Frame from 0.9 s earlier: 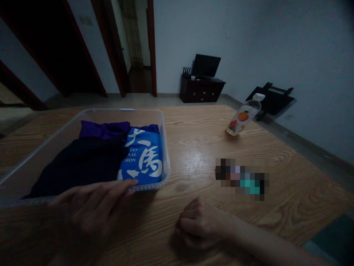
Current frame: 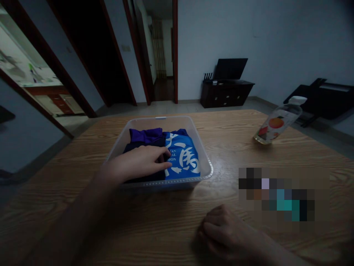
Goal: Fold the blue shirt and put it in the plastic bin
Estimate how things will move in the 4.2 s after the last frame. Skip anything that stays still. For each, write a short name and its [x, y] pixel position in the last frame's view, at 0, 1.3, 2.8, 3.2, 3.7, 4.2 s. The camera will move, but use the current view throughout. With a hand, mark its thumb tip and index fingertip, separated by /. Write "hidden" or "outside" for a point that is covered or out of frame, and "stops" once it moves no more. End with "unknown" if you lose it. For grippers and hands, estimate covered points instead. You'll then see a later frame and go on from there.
blue shirt with white print: [181, 155] [186, 152] [186, 152] [185, 152] [185, 151] [184, 142]
left hand: [173, 162]/[172, 160] [183, 151]/[186, 148] [192, 167]/[189, 152] [186, 158]/[188, 151] [183, 154]/[187, 150] [172, 127]/[174, 134]
right hand: [205, 237]/[210, 246] [197, 250]/[206, 247] [282, 222]/[285, 236] [281, 220]/[288, 237] [278, 219]/[282, 234] [243, 221]/[247, 236]

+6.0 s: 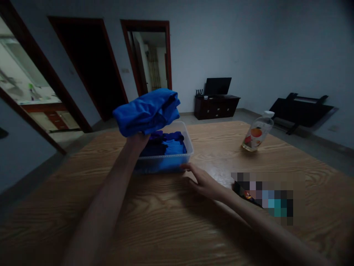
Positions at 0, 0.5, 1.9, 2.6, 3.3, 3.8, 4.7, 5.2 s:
blue shirt with white print: [176, 185] [179, 244] [180, 229] [179, 213] [178, 212] [182, 214] [176, 218] [178, 219]
right hand: [186, 178]/[181, 168] [208, 228]/[195, 201] [199, 195]/[193, 183] [198, 212]/[193, 199] [200, 195]/[197, 194] [197, 192]/[195, 186] [192, 198]/[182, 187] [195, 196]/[188, 178]

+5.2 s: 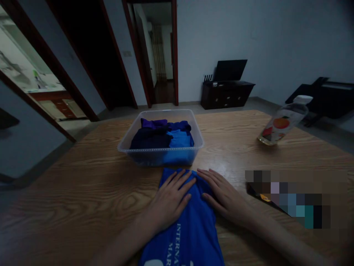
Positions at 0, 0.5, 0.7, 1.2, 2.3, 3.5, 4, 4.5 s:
blue shirt with white print: [184, 220] [185, 216] [181, 207] [186, 215] [184, 248] [193, 192] [187, 210] [194, 223]
left hand: [190, 196]/[197, 179] [185, 198]/[194, 189] [213, 259]/[216, 226] [195, 221]/[207, 206] [165, 238]/[167, 233] [196, 186]/[188, 177] [185, 190]/[177, 178] [187, 200]/[181, 188]
right hand: [204, 195]/[196, 174] [204, 193]/[196, 177] [208, 192]/[196, 179] [206, 198]/[198, 178] outside/[204, 261] [209, 191]/[193, 184] [195, 210]/[191, 185] [200, 208]/[201, 192]

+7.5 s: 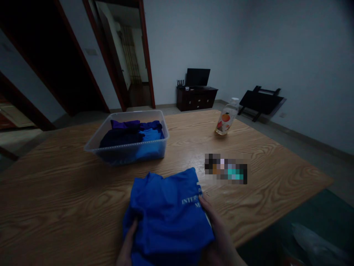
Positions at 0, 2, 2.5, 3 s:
blue shirt with white print: [168, 216] [141, 220] [147, 221] [146, 221]
right hand: [195, 196]/[186, 191] [187, 181]/[183, 180] [153, 221]/[144, 191] [178, 208]/[178, 199]

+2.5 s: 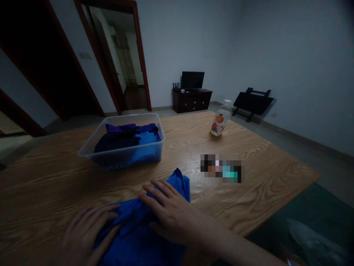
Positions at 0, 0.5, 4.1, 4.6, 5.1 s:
blue shirt with white print: [144, 225] [143, 225] [145, 213] [152, 210] [153, 210]
left hand: [117, 227]/[117, 217] [118, 238]/[125, 211] unknown
right hand: [150, 225]/[140, 194] [175, 209]/[175, 201] [163, 207]/[155, 198] [158, 263]/[155, 202] [167, 243]/[154, 208]

